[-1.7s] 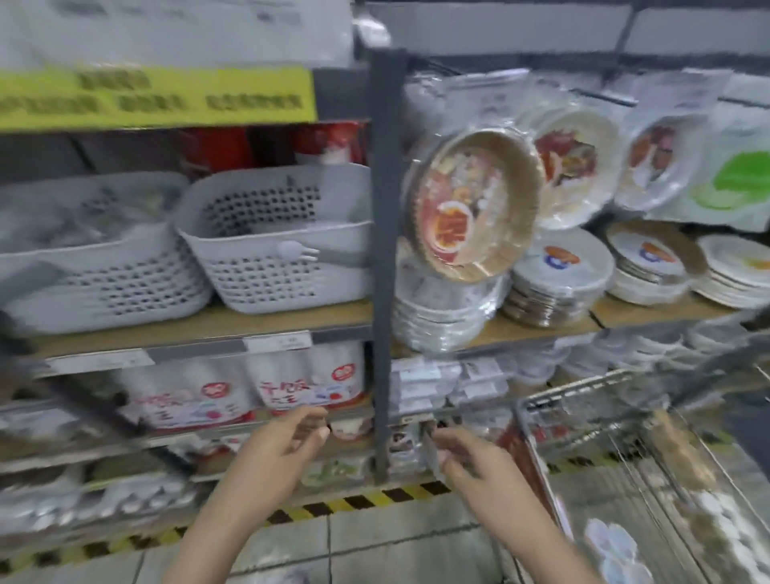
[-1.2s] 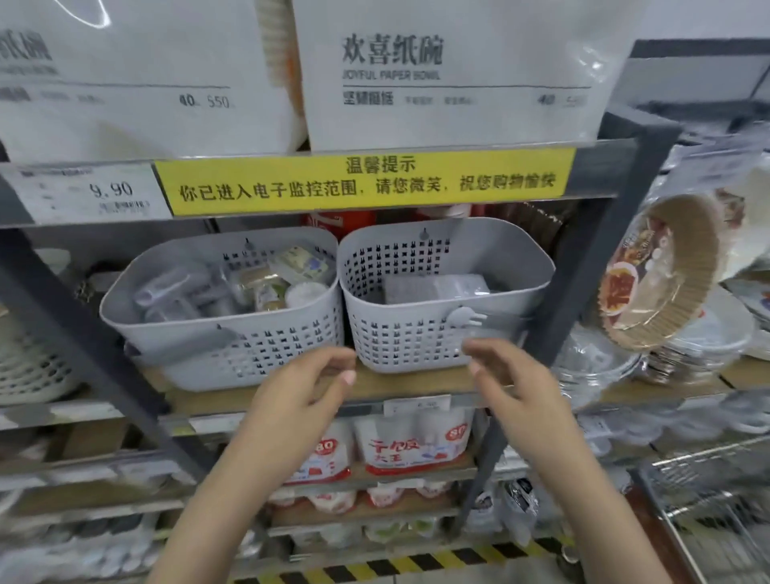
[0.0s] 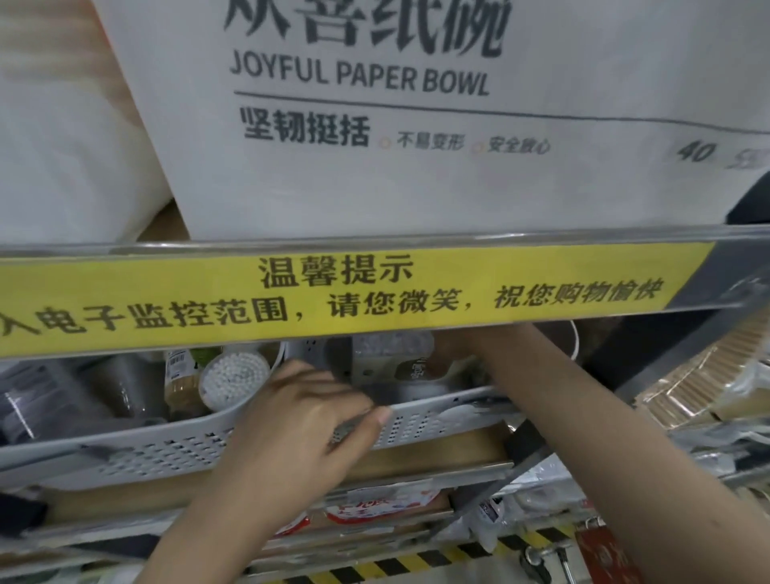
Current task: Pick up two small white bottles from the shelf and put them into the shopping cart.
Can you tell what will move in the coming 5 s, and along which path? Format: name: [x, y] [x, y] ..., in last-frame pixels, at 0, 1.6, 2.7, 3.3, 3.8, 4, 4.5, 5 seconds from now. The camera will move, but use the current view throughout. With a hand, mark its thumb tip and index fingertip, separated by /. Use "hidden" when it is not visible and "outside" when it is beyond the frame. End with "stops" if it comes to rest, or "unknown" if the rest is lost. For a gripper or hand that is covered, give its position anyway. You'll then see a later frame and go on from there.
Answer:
white and green rectangular pack: hidden [471, 312] outside outside outside outside [711, 548] [674, 528]
twin pack of small clear white-capped bottles: hidden [400, 340] outside outside outside outside [767, 516] [749, 524]
left hand: [390, 393]/[365, 430] [382, 360]/[402, 325] outside outside outside outside [753, 525]/[722, 501] [724, 543]/[707, 513]

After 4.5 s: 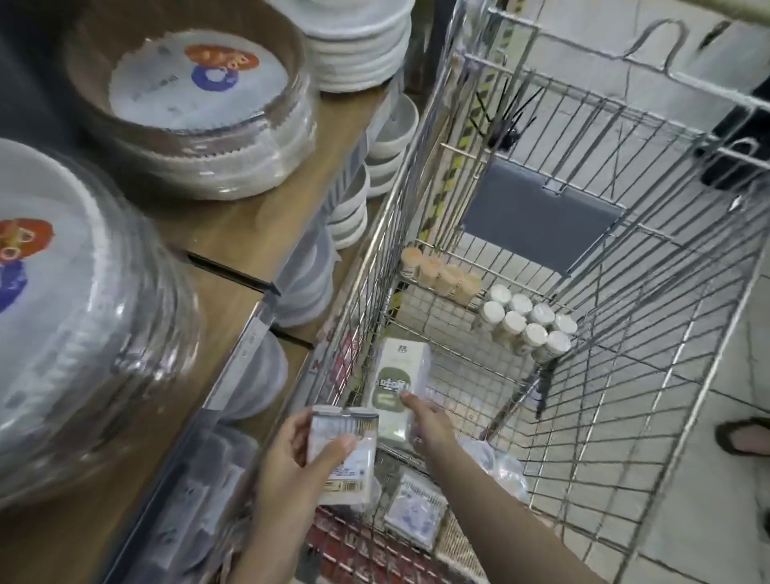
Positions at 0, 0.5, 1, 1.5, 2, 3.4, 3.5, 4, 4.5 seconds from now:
white and green rectangular pack: [396, 388] [374, 377] [375, 374] stops
twin pack of small clear white-capped bottles: [342, 455] [348, 461] [353, 456] [419, 430] [444, 368] [390, 321] stops
left hand: [359, 438]/[333, 408] [365, 460]/[341, 423] [366, 459]/[348, 419] [428, 427]/[413, 393] [389, 355]/[390, 319] [369, 309]/[362, 310] [366, 308]/[360, 308] [382, 391]/[368, 337] outside
right hand: [397, 395]/[404, 408] [377, 385]/[381, 396] [379, 387]/[380, 393] [428, 445]/[427, 421] [445, 380]/[452, 360] [399, 318]/[401, 314] [407, 319]/[408, 316] [479, 404]/[475, 387] outside

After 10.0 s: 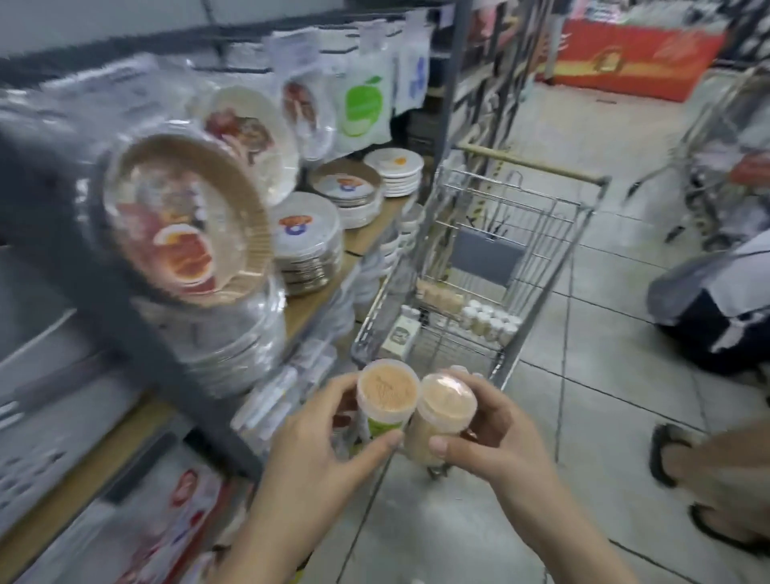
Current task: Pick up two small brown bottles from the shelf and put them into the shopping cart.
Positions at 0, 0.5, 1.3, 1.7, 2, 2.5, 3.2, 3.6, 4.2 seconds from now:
round toothpick jar with green label: [386, 401] [455, 301] [430, 275] [424, 290] stops
round toothpick jar: [440, 414] [487, 307] [446, 279] [436, 294] [433, 296] stops
left hand: [413, 436]/[394, 378] [467, 318]/[459, 290] [438, 280]/[434, 269] [428, 290]/[426, 284] [423, 294]/[420, 288] [419, 296]/[416, 294] [422, 291]/[423, 287] [428, 289]/[429, 291] [418, 299]/[417, 293]
right hand: [434, 456]/[434, 380] [476, 329]/[485, 294] [438, 286]/[444, 276] [433, 300]/[436, 292] [426, 302]/[432, 294] [425, 299]/[433, 294] [429, 303]/[436, 298] [444, 300]/[443, 296] [467, 309]/[460, 303]

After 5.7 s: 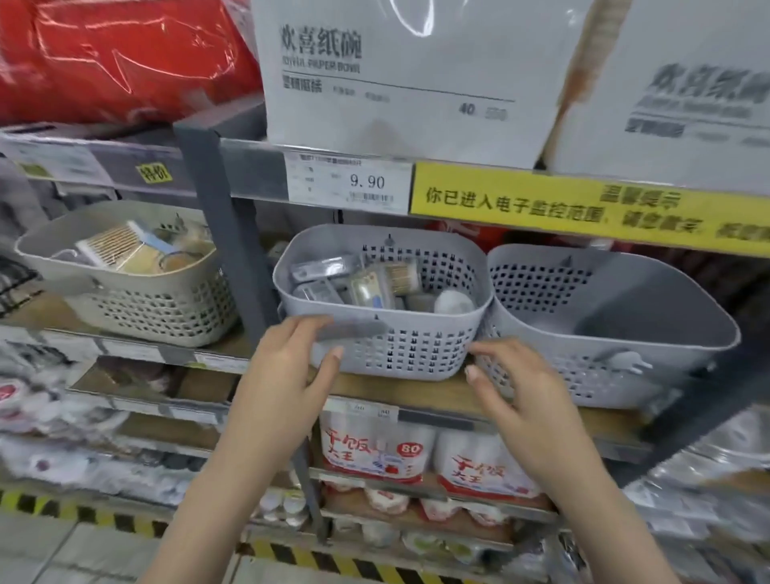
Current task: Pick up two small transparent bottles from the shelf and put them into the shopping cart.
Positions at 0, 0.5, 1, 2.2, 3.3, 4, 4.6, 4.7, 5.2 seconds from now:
small clear plastic box with yellow and blue label: [371, 289] [371, 289] [368, 289] [380, 283] [432, 264] outside outside outside outside
small clear plastic box with yellow and blue label: [325, 267] [325, 267] [325, 267] [343, 276] [357, 261] outside outside outside outside
left hand: [339, 346]/[335, 314] [345, 296]/[342, 318] [349, 299]/[343, 325] [346, 259]/[343, 245] [359, 270]/[363, 240] outside outside outside outside
right hand: [467, 367]/[457, 346] [454, 308]/[454, 324] [374, 282]/[391, 289] [386, 290]/[390, 278] [458, 290]/[462, 261] outside outside outside outside

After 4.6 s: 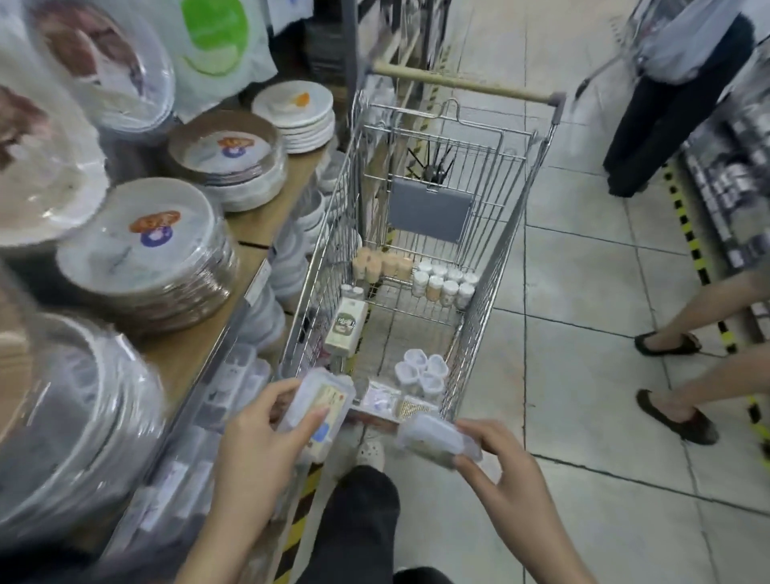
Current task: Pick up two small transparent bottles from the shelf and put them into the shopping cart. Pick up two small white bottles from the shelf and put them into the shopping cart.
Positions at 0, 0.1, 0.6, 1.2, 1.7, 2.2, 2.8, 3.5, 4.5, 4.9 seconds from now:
small clear plastic box with yellow and blue label: [438, 440] [437, 404] [440, 287] [429, 304] [412, 324] [387, 329] [376, 354] [377, 347] [369, 388] hidden
small clear plastic box with yellow and blue label: [316, 414] [324, 371] [362, 305] [372, 329] [378, 350] [380, 366] hidden hidden hidden hidden
left hand: [328, 409]/[316, 387] [333, 363]/[324, 346] [359, 313]/[358, 302] [369, 333]/[371, 326] [371, 351]/[379, 345] [366, 365]/[374, 360] [363, 358]/[370, 362] [363, 358]/[364, 354] [208, 555]/[203, 527] outside
right hand: [452, 457]/[447, 431] [449, 415]/[449, 392] [450, 308]/[453, 294] [437, 320]/[442, 313] [421, 340]/[423, 332] [394, 342]/[396, 334] [388, 359]/[386, 358] [393, 346]/[391, 344] [351, 468]/[334, 459] outside

